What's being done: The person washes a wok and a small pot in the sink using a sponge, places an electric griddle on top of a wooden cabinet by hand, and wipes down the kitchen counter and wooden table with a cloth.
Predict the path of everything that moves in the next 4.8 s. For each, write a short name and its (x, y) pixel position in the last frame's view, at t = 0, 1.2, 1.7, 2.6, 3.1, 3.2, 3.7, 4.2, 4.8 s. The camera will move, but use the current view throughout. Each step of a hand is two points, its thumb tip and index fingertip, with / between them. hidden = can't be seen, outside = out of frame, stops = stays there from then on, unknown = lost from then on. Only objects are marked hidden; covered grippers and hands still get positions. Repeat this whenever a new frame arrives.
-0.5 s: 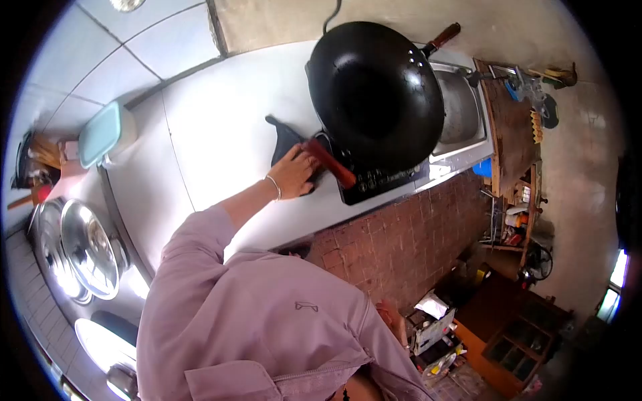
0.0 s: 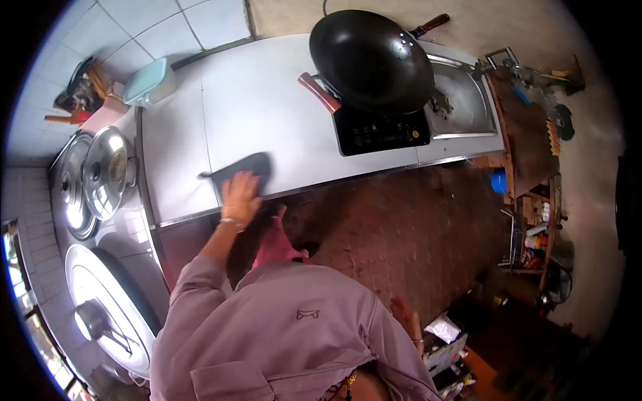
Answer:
dark gray cloth: (243, 173) (204, 76) (301, 134) (464, 151) (504, 142) (506, 142) (519, 154) (477, 65) (493, 98)
left hand: (259, 200)/(256, 179) (222, 83)/(212, 71) (307, 159)/(314, 138) (457, 166)/(469, 151) (500, 155)/(508, 144) (503, 154)/(510, 146) (518, 149)/(518, 146) (482, 61)/(475, 54) (500, 107)/(498, 96)
right hand: (394, 306)/(396, 297) (393, 237)/(395, 227) (396, 276)/(399, 267) (458, 309)/(460, 302) (506, 257)/(507, 252) (512, 252)/(513, 247) (540, 209)/(539, 204) (535, 183)/(533, 178) (536, 186)/(534, 181)

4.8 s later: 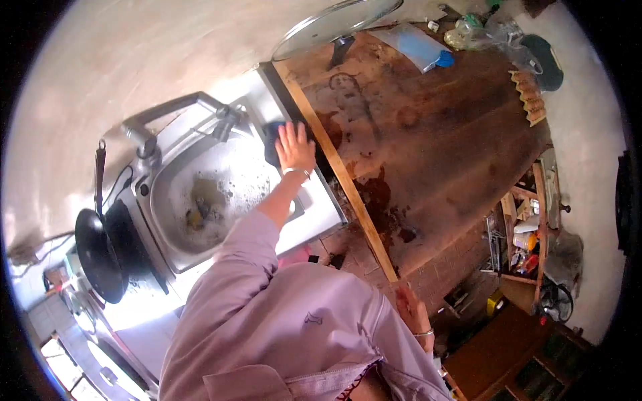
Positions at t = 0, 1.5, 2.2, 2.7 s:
dark gray cloth: (281, 141) (188, 300) (326, 105) (391, 186)
left hand: (311, 143)/(299, 124) (179, 293)/(182, 287) (326, 110)/(320, 90) (390, 208)/(396, 193)
right hand: (399, 302)/(401, 287) (320, 330)/(316, 315) (368, 343)/(374, 334) (414, 317)/(417, 306)

